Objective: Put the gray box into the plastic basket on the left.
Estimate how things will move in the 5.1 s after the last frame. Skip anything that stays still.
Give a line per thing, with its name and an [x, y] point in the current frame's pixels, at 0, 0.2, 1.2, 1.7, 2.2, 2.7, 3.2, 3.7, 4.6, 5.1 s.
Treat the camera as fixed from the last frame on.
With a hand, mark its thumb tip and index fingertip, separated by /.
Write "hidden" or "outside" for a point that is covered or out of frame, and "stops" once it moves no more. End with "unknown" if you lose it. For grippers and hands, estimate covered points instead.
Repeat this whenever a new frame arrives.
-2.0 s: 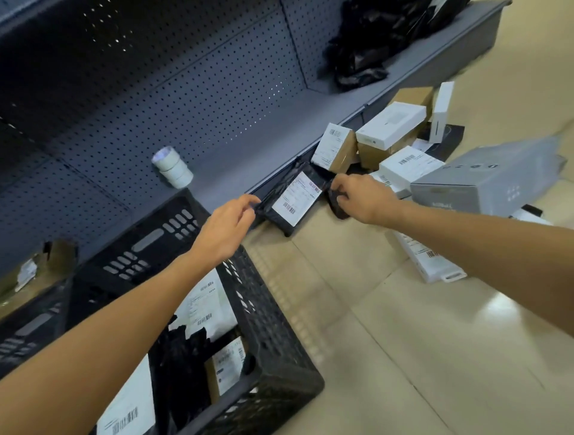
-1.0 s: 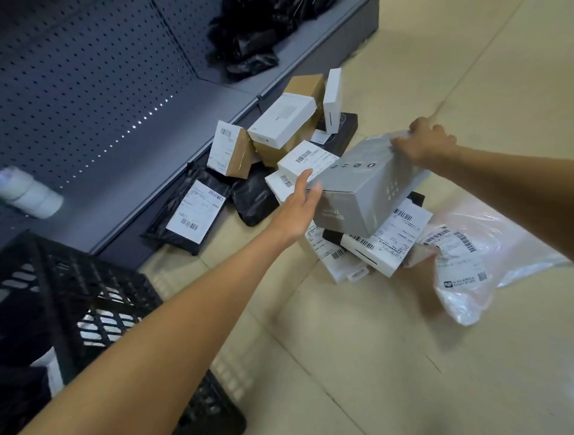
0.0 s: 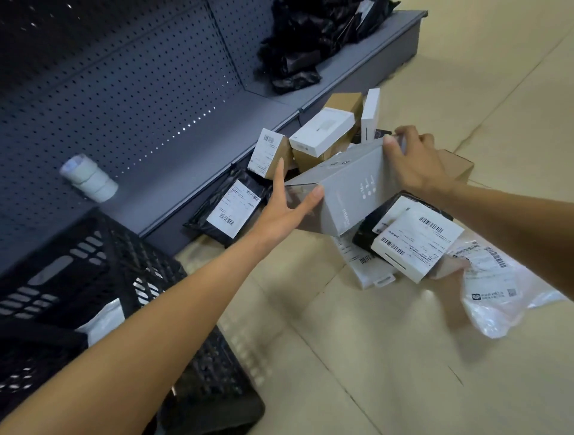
gray box with shipping label: [345, 187] [302, 195] [23, 255] outside outside outside outside outside outside outside
left hand: [322, 187]/[283, 158] [267, 189]/[236, 161] outside outside outside outside outside outside outside outside
right hand: [389, 136]/[397, 132] [348, 146]/[358, 138] [157, 187]/[178, 216] [98, 207]/[109, 236] [60, 273]/[62, 210] [53, 253]/[77, 184] outside/[32, 246] outside outside outside

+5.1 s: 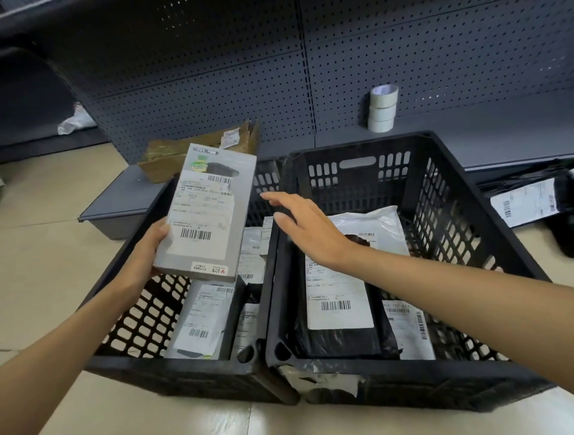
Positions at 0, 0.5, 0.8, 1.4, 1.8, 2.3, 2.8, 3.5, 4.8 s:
gray box with shipping label: [206, 212] [196, 274] [217, 296] [218, 301] [222, 286] [240, 297] [243, 304] [246, 307] [240, 314]
left hand: [164, 221]/[180, 216] [162, 268]/[170, 261] [190, 291]/[200, 296] [187, 291]/[203, 299] [187, 285]/[202, 291] [226, 315]/[230, 301] [222, 337]/[225, 296] [228, 327]/[230, 285] [227, 302]/[224, 267]
right hand: [281, 212]/[266, 193] [245, 235]/[230, 219] [233, 253]/[231, 235] [229, 280]/[233, 262] [227, 269]/[224, 248] [235, 276]/[232, 267] [254, 300]/[246, 303] [260, 284]/[252, 266] [228, 266]/[226, 258]

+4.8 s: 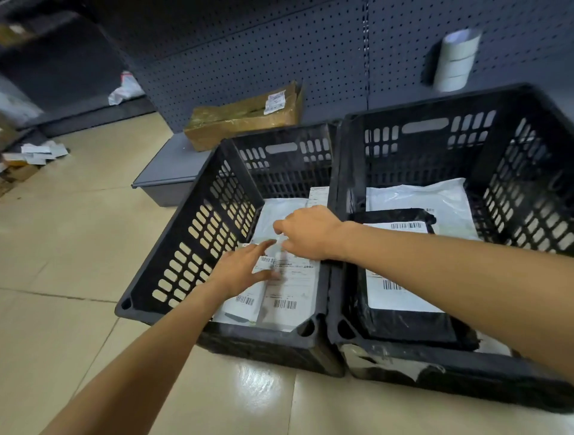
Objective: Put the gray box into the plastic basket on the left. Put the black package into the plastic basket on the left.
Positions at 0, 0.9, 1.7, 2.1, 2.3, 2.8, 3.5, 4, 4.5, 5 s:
left hand: [277, 272]/[274, 237] [484, 119]/[493, 120] outside outside outside outside outside outside outside outside
right hand: [282, 237]/[279, 228] outside outside outside outside outside outside outside outside outside

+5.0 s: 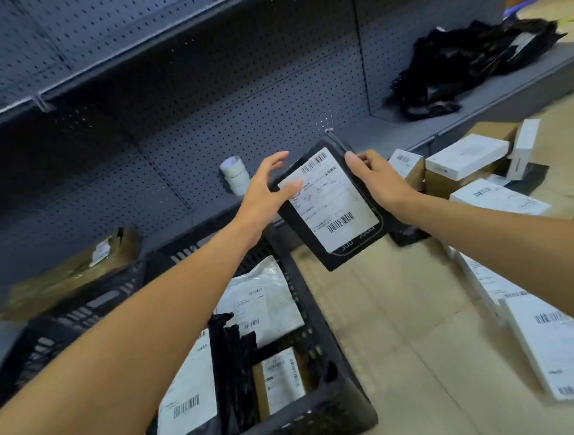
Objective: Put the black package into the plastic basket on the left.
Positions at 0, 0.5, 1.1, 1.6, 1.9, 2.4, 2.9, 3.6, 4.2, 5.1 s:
flat black package with label: [329, 202] [237, 203] [148, 246] [53, 311] [4, 352] outside outside outside outside outside
left hand: [301, 179]/[289, 154] [195, 208]/[202, 206] [136, 240]/[140, 233] [45, 299]/[63, 293] outside/[17, 336] outside outside outside outside outside
right hand: [345, 152]/[347, 164] [257, 139]/[271, 151] [204, 185]/[215, 201] [133, 251]/[146, 251] [91, 302]/[101, 276] [62, 375]/[69, 327] [56, 422]/[66, 367] outside/[86, 423] outside/[84, 429] outside

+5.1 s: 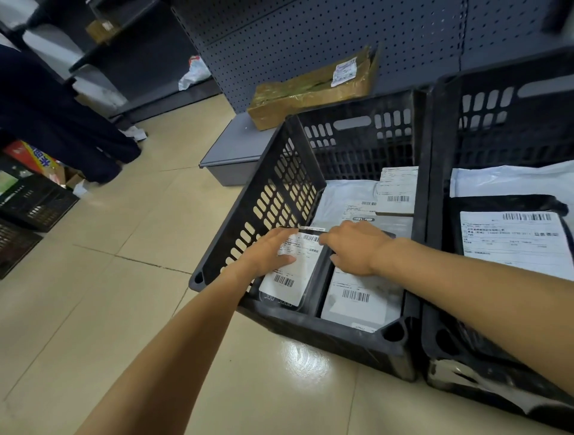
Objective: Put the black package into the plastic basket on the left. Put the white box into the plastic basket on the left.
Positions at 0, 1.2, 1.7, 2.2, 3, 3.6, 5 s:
left hand: [292, 256]/[296, 229] outside outside unknown
right hand: [335, 249]/[324, 242] outside unknown

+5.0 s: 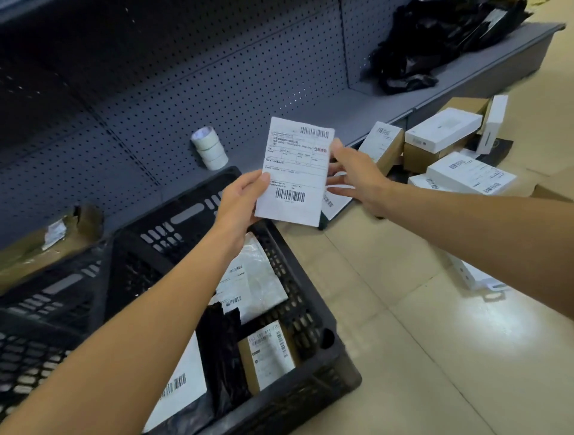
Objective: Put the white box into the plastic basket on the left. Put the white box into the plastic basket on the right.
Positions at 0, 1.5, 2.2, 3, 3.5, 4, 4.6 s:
flat white box with label: [295, 171] [48, 289] [42, 392] outside outside outside hidden
left hand: [266, 175]/[272, 173] [20, 300]/[43, 292] [20, 399]/[42, 395] outside outside/[86, 386] [84, 305]/[89, 285] [243, 215]/[252, 210]
right hand: [332, 141]/[320, 160] [149, 256]/[152, 270] [121, 288]/[125, 296] [124, 305]/[130, 310] [137, 296]/[142, 301] [167, 263]/[169, 269] [294, 187]/[285, 191]

